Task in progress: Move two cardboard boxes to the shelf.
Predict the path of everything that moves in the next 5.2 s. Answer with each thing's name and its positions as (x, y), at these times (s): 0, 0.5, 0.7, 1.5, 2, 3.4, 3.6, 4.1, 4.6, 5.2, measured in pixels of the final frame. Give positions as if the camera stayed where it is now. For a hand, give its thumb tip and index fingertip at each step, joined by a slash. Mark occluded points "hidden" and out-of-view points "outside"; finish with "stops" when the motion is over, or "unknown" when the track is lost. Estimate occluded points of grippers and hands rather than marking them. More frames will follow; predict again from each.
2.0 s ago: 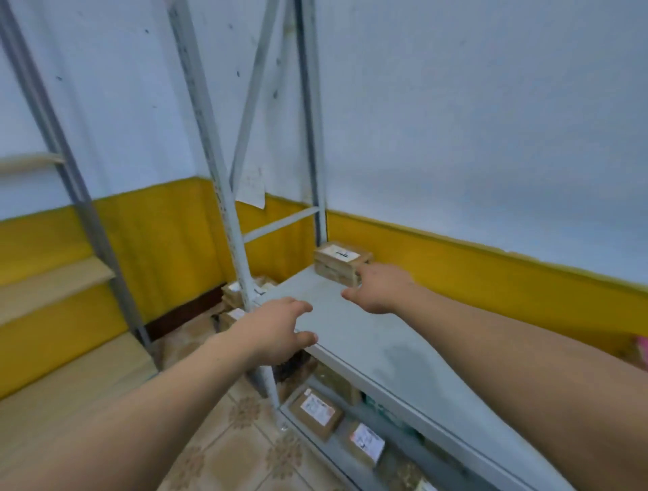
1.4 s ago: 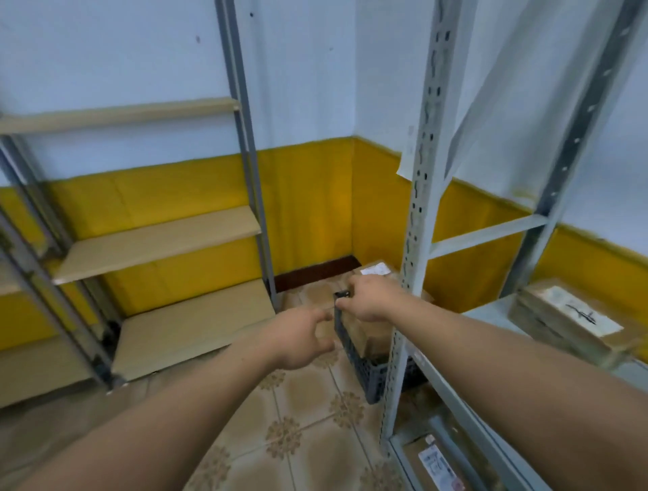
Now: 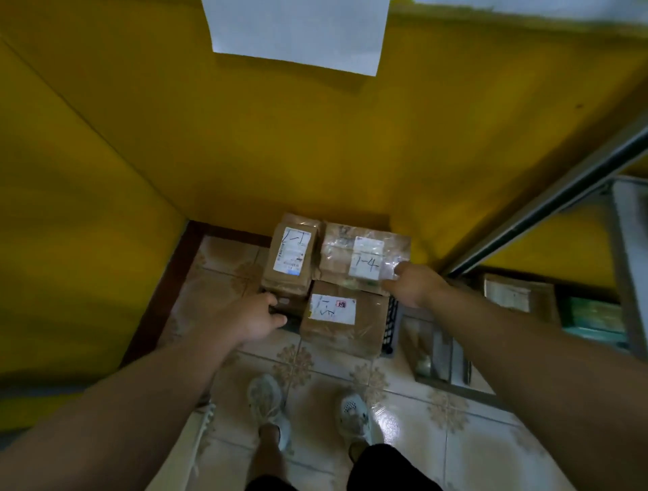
flat cardboard box wrapped in clear tape, marked 1-4: (362, 258) (362, 258) (364, 253) (360, 257) (348, 252) (362, 121) (352, 162) (342, 465) hidden hidden
small cardboard box with white and blue label, marked 1-7: (291, 255) (291, 255) (291, 255) (291, 255) (291, 254) (157, 114) (73, 116) outside hidden hidden
left hand: (287, 315)/(282, 308) (319, 257)/(317, 247) (343, 241)/(334, 218) (353, 261)/(341, 254) (288, 247)/(262, 243) (75, 129)/(45, 100) outside outside unknown
right hand: (383, 281)/(393, 272) (373, 270)/(400, 260) (377, 265)/(414, 259) (365, 262)/(378, 250) (354, 254)/(372, 244) (383, 125)/(421, 94) (386, 181)/(439, 139) outside/(518, 405) unknown

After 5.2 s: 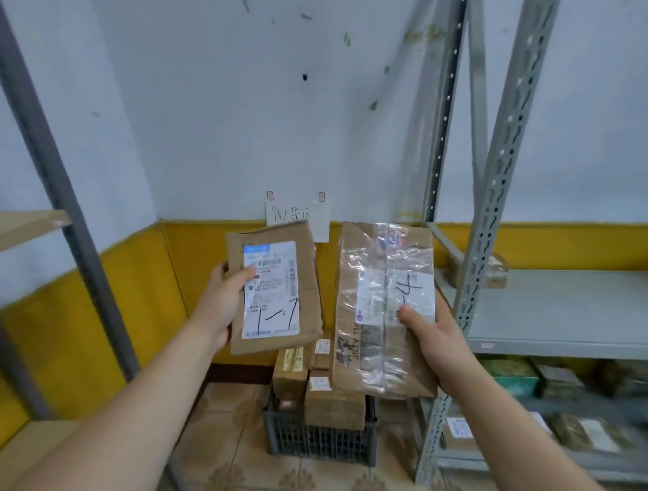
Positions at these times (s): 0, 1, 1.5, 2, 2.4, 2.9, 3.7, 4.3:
flat cardboard box wrapped in clear tape, marked 1-4: (386, 309) outside outside outside (593, 299) (574, 293) (577, 296) (576, 317)
small cardboard box with white and blue label, marked 1-7: (273, 288) outside outside (602, 295) (520, 285) (502, 286) (516, 273) (572, 281)
left hand: (257, 270)/(245, 261) outside/(641, 373) outside (581, 292)/(576, 288) (506, 286)/(499, 283) (492, 288)/(477, 285) (503, 274)/(489, 271) (546, 274)/(555, 282)
right hand: (397, 306)/(408, 283) outside outside outside (590, 301)/(595, 306) (557, 296)/(547, 283) (560, 300)/(556, 293) (577, 276)/(569, 270)

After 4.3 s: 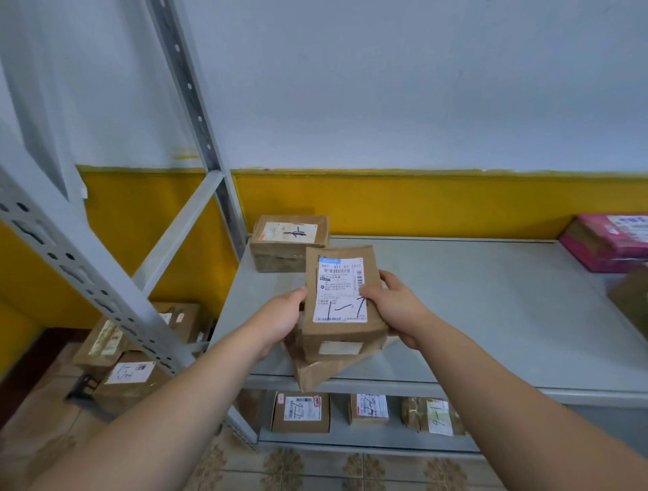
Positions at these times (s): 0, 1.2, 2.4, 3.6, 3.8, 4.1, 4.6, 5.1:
flat cardboard box wrapped in clear tape, marked 1-4: (322, 366) (300, 310) (280, 313) stops
small cardboard box with white and blue label, marked 1-7: (342, 300) (408, 292) (388, 272) (382, 240) (384, 240) (386, 242) (391, 240) (391, 240)
left hand: (305, 286)/(322, 298) (290, 337)/(289, 293) (309, 287)/(291, 263) (309, 287)/(291, 268) (309, 287)/(291, 269) (310, 286)/(292, 269) (276, 302)/(266, 271) outside
right hand: (361, 288)/(368, 269) (426, 289)/(430, 285) (373, 276)/(379, 260) (349, 244)/(364, 229) (352, 246)/(367, 230) (352, 246)/(368, 232) (318, 239)/(334, 224) (41, 454)/(103, 393)

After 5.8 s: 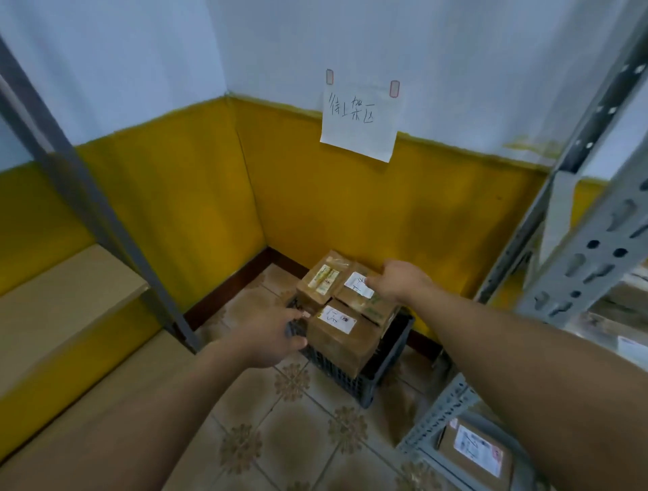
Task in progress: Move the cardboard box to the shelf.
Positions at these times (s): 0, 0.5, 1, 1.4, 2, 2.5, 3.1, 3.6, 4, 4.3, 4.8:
large cardboard box with white label, marked 1-5: (344, 334) (344, 334) (344, 334) (339, 331) (331, 336) (327, 336) (328, 327) (327, 272) (291, 224) (263, 234) hidden
left hand: (306, 337)/(305, 310) (301, 296)/(301, 291) (321, 315)/(318, 308) (323, 321)/(313, 325) (319, 323)/(315, 318) (308, 325)/(303, 327) (302, 324)/(299, 326) (298, 275)/(302, 267) (262, 229)/(274, 218) (218, 228)/(255, 212) outside
right hand: (366, 275)/(383, 272) (372, 282)/(379, 286) (361, 321)/(378, 323) (357, 336)/(374, 343) (351, 335)/(369, 336) (347, 335)/(373, 356) (343, 330)/(351, 340) (349, 272)/(363, 284) (326, 227)/(351, 225) (312, 245)/(347, 241) unknown

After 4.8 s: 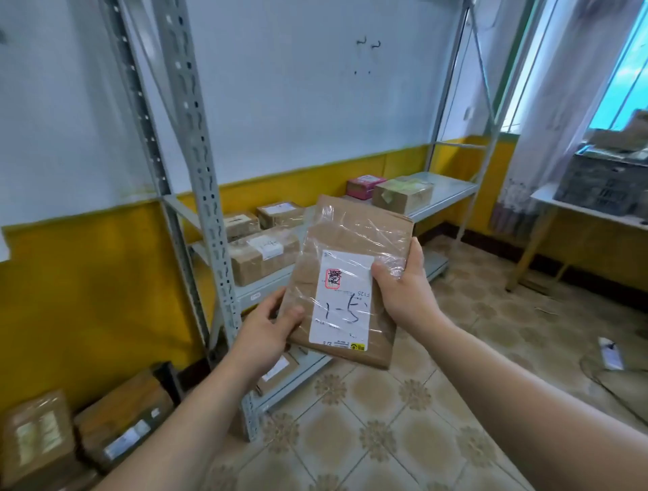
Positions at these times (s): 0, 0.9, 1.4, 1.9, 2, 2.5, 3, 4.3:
large cardboard box with white label, marked 1-5: (349, 280) (473, 197) (504, 180) (480, 161) (477, 155) (463, 154) (452, 165) (417, 159)
left hand: (300, 304)/(295, 284) (444, 197)/(443, 193) (480, 179)/(480, 176) (461, 158)/(451, 157) (460, 154)/(446, 156) (452, 159)/(446, 152) (440, 173)/(428, 170) (414, 176)/(395, 178)
right hand: (375, 258)/(407, 232) (492, 187)/(509, 177) (522, 162)/(546, 154) (498, 149)/(513, 146) (496, 145)/(509, 143) (471, 154)/(478, 152) (453, 170)/(456, 168) (406, 167)/(400, 165)

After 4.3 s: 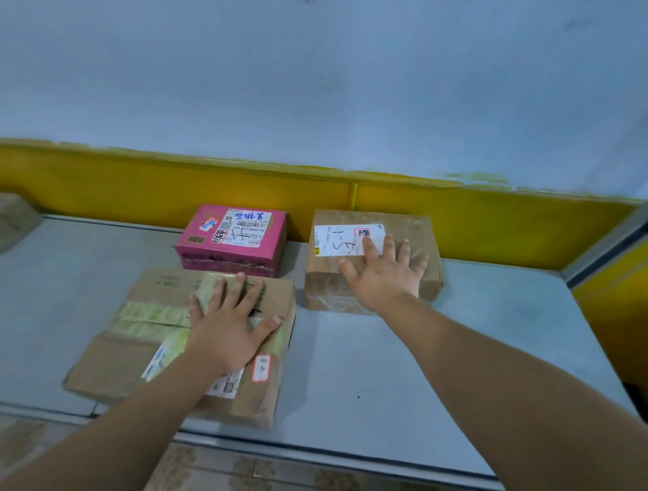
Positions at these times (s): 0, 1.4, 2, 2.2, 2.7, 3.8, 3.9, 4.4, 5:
large cardboard box with white label, marked 1-5: (373, 258) (380, 258) (315, 277) hidden hidden hidden hidden hidden hidden
left hand: (279, 313)/(259, 274) (265, 338)/(249, 298) outside outside outside outside outside outside outside
right hand: (343, 258)/(369, 234) (339, 247)/(361, 221) outside outside outside outside outside outside outside

